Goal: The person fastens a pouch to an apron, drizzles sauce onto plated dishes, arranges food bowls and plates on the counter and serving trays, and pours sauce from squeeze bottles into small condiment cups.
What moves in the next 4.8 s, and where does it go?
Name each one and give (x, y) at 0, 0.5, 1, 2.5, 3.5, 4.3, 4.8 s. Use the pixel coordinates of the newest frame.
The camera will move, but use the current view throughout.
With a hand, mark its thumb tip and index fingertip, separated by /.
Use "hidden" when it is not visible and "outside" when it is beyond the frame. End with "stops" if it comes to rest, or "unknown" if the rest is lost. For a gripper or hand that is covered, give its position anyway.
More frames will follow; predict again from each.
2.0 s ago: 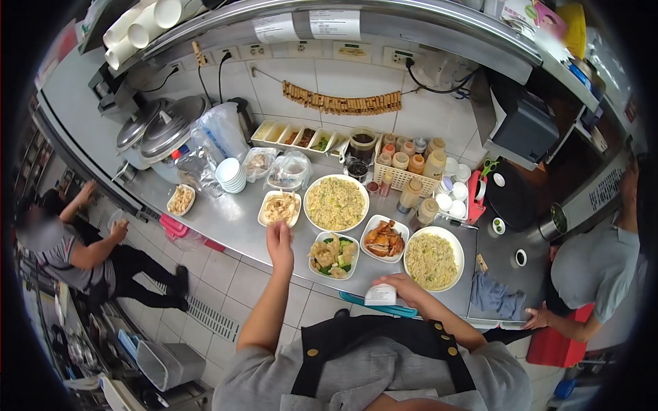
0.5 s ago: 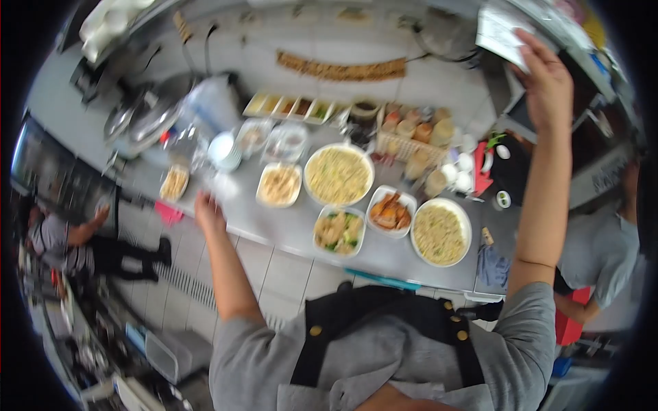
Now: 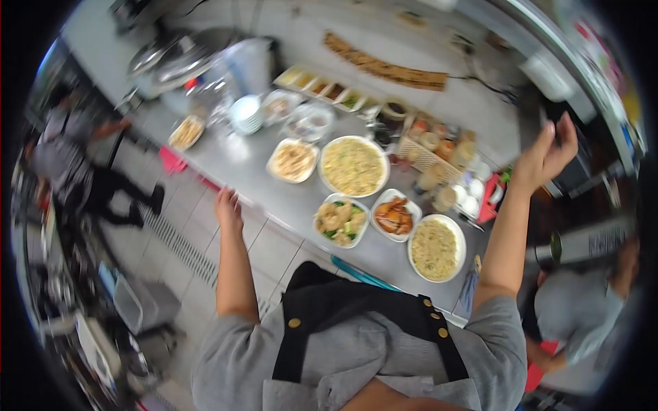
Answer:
square white bowl of fried pieces: (186, 133) (186, 133) (187, 134) (331, 198) (333, 211) (477, 226) (519, 216)
round white bowl of fried rice: (436, 248) (436, 248) (436, 248) (436, 248) (436, 248) (484, 272) (541, 233)
left hand: (226, 189)/(226, 186) (185, 155)/(189, 157) (184, 145)/(186, 141) (314, 229)/(310, 208) (313, 240)/(307, 212) (464, 236)/(464, 219) (512, 219)/(510, 214)
right hand: (543, 121)/(552, 116) (298, 187)/(304, 185) (323, 176)/(323, 181) (448, 161)/(453, 140) (493, 210)/(508, 208) (486, 298)/(482, 289) (535, 252)/(532, 249)

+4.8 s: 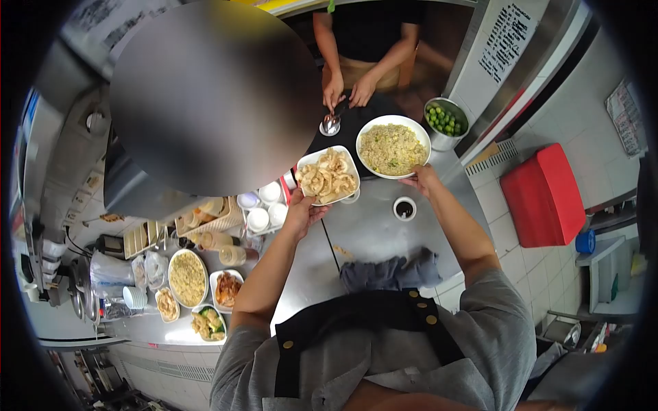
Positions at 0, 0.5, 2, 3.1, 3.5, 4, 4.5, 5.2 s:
square white bowl of fried pieces: (328, 176) (335, 150) (348, 150) stops
round white bowl of fried rice: (393, 147) (381, 120) hidden (358, 127) stops
wooden clothespin: hidden hidden (110, 221) (323, 173) (315, 156) hidden hidden hidden
squeeze bottle of brown sauce: hidden hidden (178, 200) (178, 200) (178, 200) (178, 200) (168, 206) (162, 207)
left hand: (314, 198)/(312, 188) (330, 165)/(326, 159) (107, 226)/(114, 220) (314, 184)/(310, 184) (321, 188)/(312, 161) (188, 253)/(182, 247) (165, 212)/(163, 205) (166, 215)/(154, 206)
right hand: (411, 168)/(408, 164) (393, 144)/(390, 143) (486, 289)/(491, 298) (453, 234)/(470, 223) (360, 223)/(365, 215) (262, 174)/(258, 163) (252, 172)/(250, 160) (306, 282)/(304, 276)

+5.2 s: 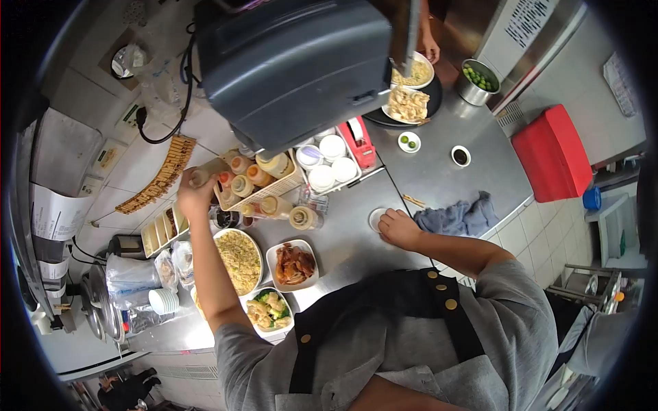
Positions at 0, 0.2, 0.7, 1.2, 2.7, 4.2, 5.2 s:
squeeze bottle of brown sauce: (204, 175) (205, 194) (373, 181) (386, 144) (414, 225) (345, 248) (340, 227)
small white condiment cup: (379, 219) (378, 221) (402, 174) (425, 160) (454, 114) stops
small white condiment cup: hidden hidden hidden hidden hidden (377, 223) (394, 226)
left hand: (215, 178)/(197, 170) (211, 197)/(191, 187) (385, 201)/(383, 170) (426, 156)/(432, 145) (437, 233)/(422, 203) (363, 256)/(344, 229) (376, 228)/(373, 225)
right hand: (386, 235)/(383, 228) (386, 234)/(385, 223) (409, 196)/(406, 162) (436, 180)/(430, 147) (450, 124)/(459, 102) (387, 232)/(386, 225) (397, 241)/(395, 210)

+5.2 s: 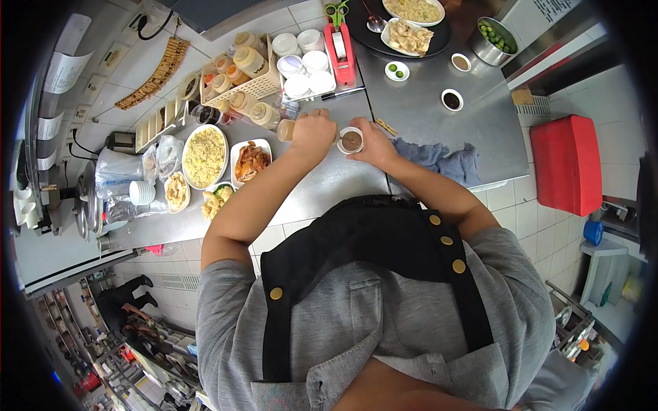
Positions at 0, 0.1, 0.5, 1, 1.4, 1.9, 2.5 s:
squeeze bottle of brown sauce: (298, 130) (298, 128) (358, 121) (383, 119) (253, 82) (181, 75) hidden
small white condiment cup: (351, 140) (353, 139) (391, 119) (489, 90) stops
left hand: (326, 133)/(326, 131) (326, 130)/(329, 128) (361, 138)/(364, 113) (390, 131)/(376, 104) (254, 74)/(229, 74) (193, 61)/(177, 65) (209, 60)/(201, 55)
right hand: (351, 157)/(354, 123) (353, 155)/(358, 121) (389, 134)/(402, 102) (480, 97)/(499, 86) (484, 96)/(507, 88) (458, 103)/(473, 91) (358, 96)/(361, 85)

